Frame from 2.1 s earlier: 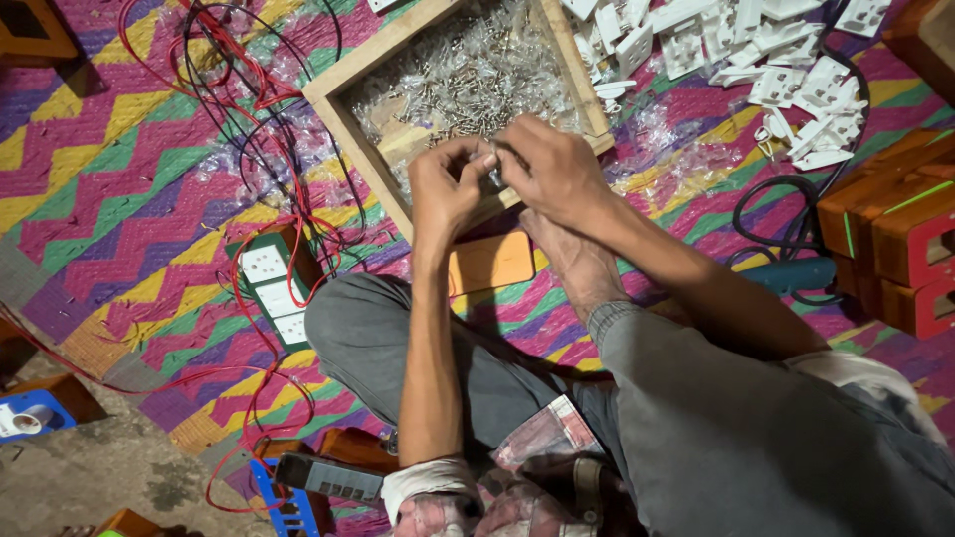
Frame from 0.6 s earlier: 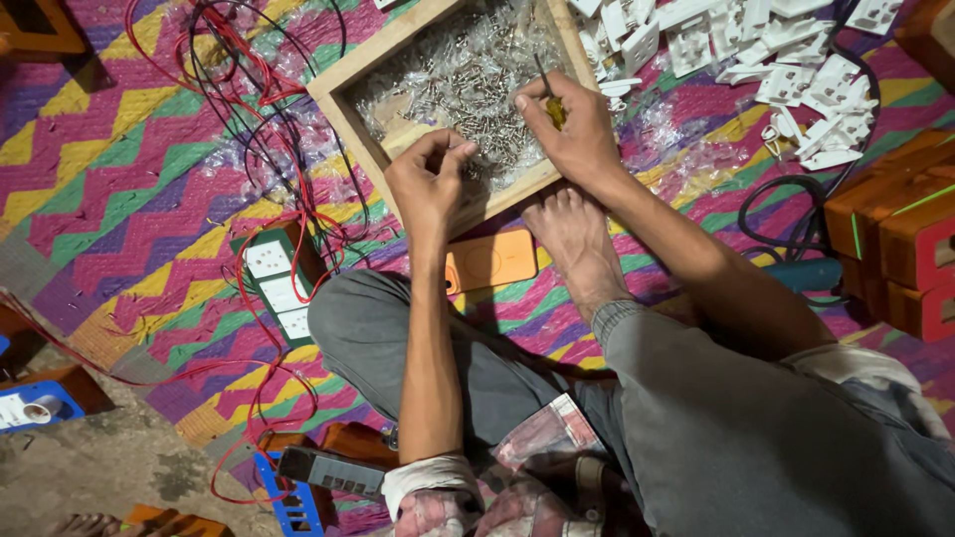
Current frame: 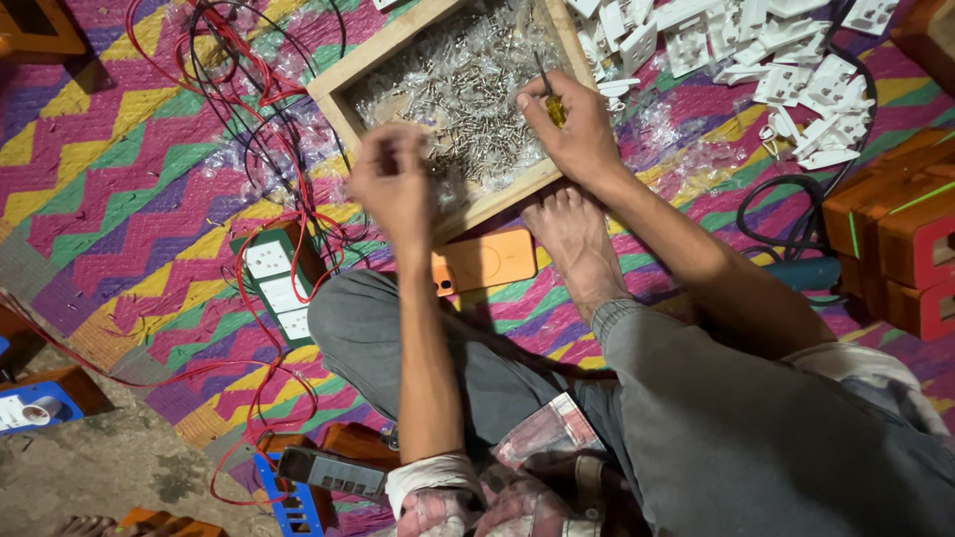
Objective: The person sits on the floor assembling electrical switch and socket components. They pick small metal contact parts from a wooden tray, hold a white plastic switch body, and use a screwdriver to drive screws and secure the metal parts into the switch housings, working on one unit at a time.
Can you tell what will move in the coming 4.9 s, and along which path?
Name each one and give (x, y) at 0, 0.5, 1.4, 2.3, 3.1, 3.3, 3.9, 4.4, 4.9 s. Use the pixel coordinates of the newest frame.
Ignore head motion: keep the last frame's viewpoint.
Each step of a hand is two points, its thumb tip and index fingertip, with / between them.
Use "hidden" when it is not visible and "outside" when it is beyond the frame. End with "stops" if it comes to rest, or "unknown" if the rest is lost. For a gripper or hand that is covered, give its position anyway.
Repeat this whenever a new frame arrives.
yellow-handled screwdriver: (552, 103) (622, 66) hidden (531, 121) (524, 137) (528, 132) (525, 134) (520, 118) (521, 127)
left hand: (408, 137)/(408, 135) (237, 209)/(280, 157) (295, 159)/(320, 180) (453, 174)/(449, 163) (484, 144)/(475, 137) (493, 153)/(485, 146) (493, 143)/(493, 136) (485, 139)/(486, 132) (449, 130)/(449, 125)
right hand: (520, 100)/(520, 99) (674, 24)/(625, 71) (558, 75)/(542, 76) (497, 140)/(499, 123) (501, 155)/(502, 147) (506, 146)/(512, 139) (504, 144)/(511, 146) (502, 124)/(514, 139) (495, 136)/(476, 119)

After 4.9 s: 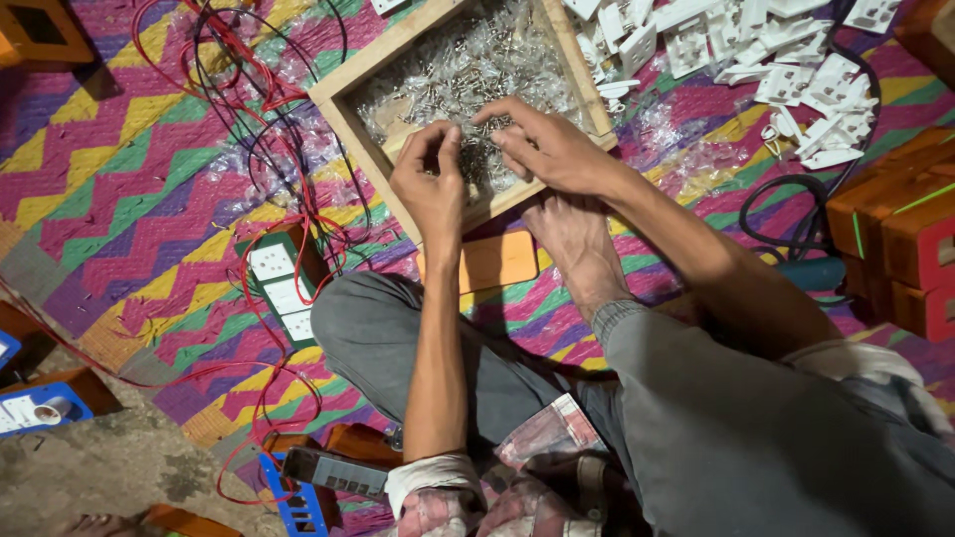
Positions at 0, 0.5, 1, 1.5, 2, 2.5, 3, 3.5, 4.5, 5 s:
yellow-handled screwdriver: (523, 129) (525, 138) (528, 144) (525, 105) (533, 125) (523, 133) (547, 111) (557, 104) (615, 77) (586, 103)
left hand: (451, 132)/(451, 127) (472, 135)/(464, 129) (469, 143)/(474, 125) (454, 129)/(441, 122) (484, 134)/(482, 129) (485, 145)/(489, 136) (480, 177)/(488, 171) (462, 145)/(465, 146) (312, 149)/(327, 161) (445, 130)/(426, 114)
right hand: (497, 138)/(478, 121) (499, 139)/(485, 134) (494, 132)/(485, 125) (504, 106)/(495, 96) (501, 135)/(499, 129) (508, 138)/(522, 133) (522, 94)/(529, 96) (528, 99)/(533, 100) (627, 35)/(593, 42) (597, 54)/(552, 85)

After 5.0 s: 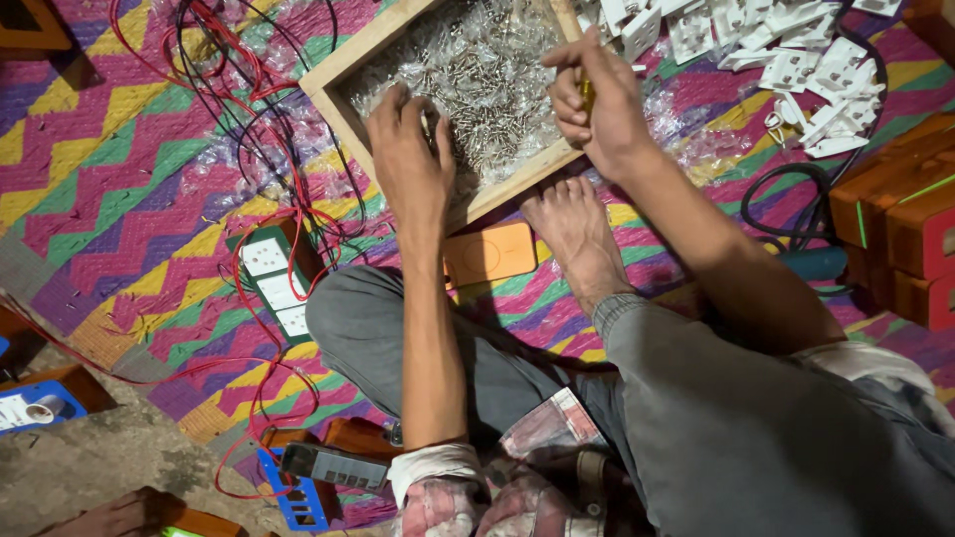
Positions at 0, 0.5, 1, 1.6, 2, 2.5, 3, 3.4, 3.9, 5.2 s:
yellow-handled screwdriver: (586, 90) hidden hidden (546, 72) (532, 109) (513, 122) (512, 128) (511, 134) (510, 142) (500, 130)
left hand: (441, 119)/(421, 102) (443, 129)/(423, 101) (467, 150)/(430, 103) (453, 145)/(443, 124) (451, 141)/(437, 126) (463, 140)/(463, 126) (476, 148)/(471, 141) (446, 137)/(441, 135) (455, 142)/(447, 135) (459, 147)/(453, 136)
right hand: (598, 38)/(551, 71) (553, 60)/(533, 81) (528, 60)/(509, 76) (527, 76)/(513, 90) (499, 114)/(492, 97) (481, 135)/(499, 131) (487, 149)/(490, 127) (483, 145)/(469, 122) (484, 144)/(464, 131) (476, 142)/(479, 132)

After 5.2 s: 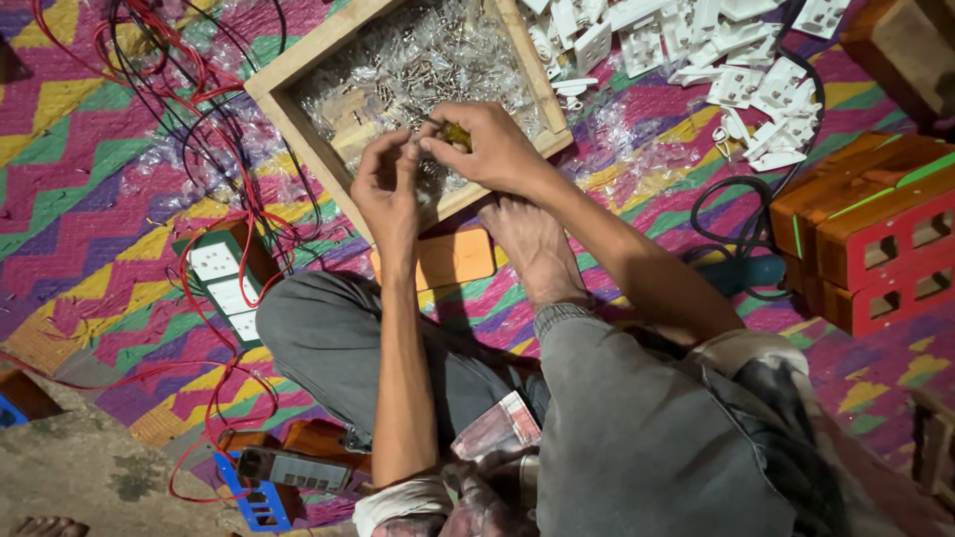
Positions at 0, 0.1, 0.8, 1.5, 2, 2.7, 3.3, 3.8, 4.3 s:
yellow-handled screwdriver: (452, 134) (453, 133) (472, 127) (459, 129) (469, 111) (466, 113) (464, 114) (453, 137) (456, 131)
left hand: (411, 149)/(406, 138) (415, 152)/(411, 142) (439, 150)/(444, 151) (417, 141)/(419, 140) (339, 162)/(335, 157) (321, 140)/(309, 108) (307, 126)/(300, 119) (402, 145)/(394, 144) (400, 137)/(392, 122)
right hand: (427, 146)/(431, 135) (431, 147)/(435, 141) (453, 110)/(465, 106) (425, 140)/(429, 125) (444, 114)/(439, 95) (445, 109)/(445, 99) (440, 109)/(441, 100) (421, 153)/(415, 121) (421, 145)/(432, 139)

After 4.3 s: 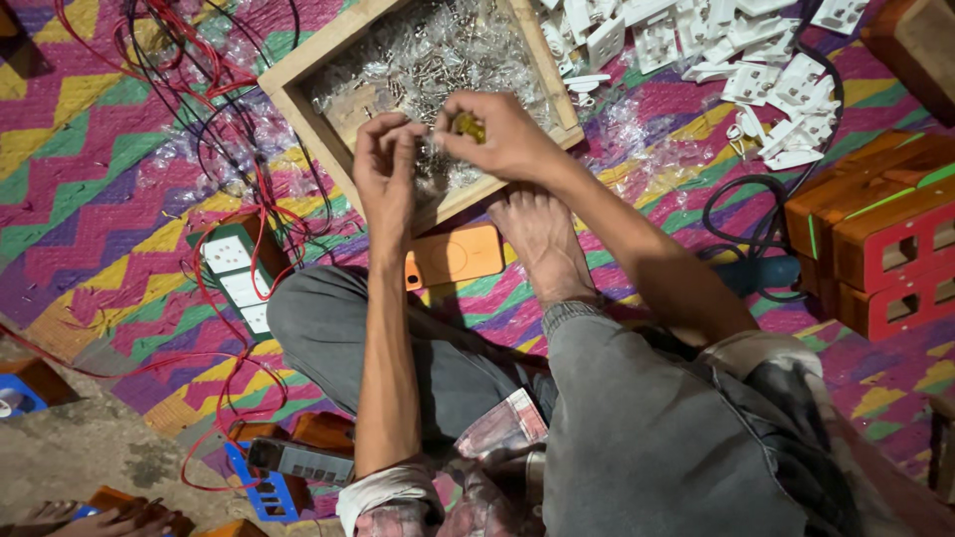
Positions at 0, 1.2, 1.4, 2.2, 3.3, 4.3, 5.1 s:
yellow-handled screwdriver: (467, 127) (462, 144) (458, 141) (495, 59) (445, 153) (505, 133) (462, 147)
left hand: (411, 133)/(404, 118) (402, 141)/(395, 130) (399, 139)/(400, 125) (423, 156)/(415, 147) (418, 153)/(423, 154) (420, 165)/(422, 157) (423, 165)/(422, 167)
right hand: (433, 141)/(443, 135) (437, 144)/(420, 127) (428, 139)/(421, 123) (476, 72)/(475, 50) (440, 160)/(446, 147) (507, 72)/(460, 102) (433, 169)/(433, 154)

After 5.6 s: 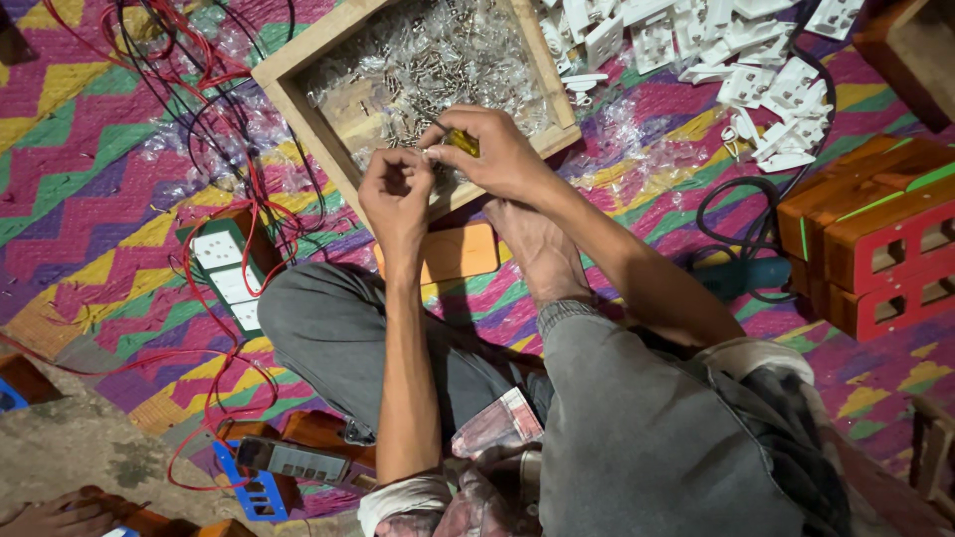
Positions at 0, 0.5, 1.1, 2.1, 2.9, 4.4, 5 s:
yellow-handled screwdriver: (460, 140) (484, 103) (476, 109) (453, 138) (454, 135) hidden (461, 138)
left hand: (426, 162)/(417, 164) (389, 157)/(375, 174) (367, 155)/(345, 144) (407, 153)/(400, 149) (411, 145)/(410, 142) (396, 145)/(395, 139) (410, 151)/(404, 146)
right hand: (433, 155)/(430, 142) (449, 113)/(449, 98) (438, 114)/(442, 105) (422, 150)/(424, 137) (427, 143)/(431, 132) (449, 106)/(434, 94) (427, 148)/(435, 139)

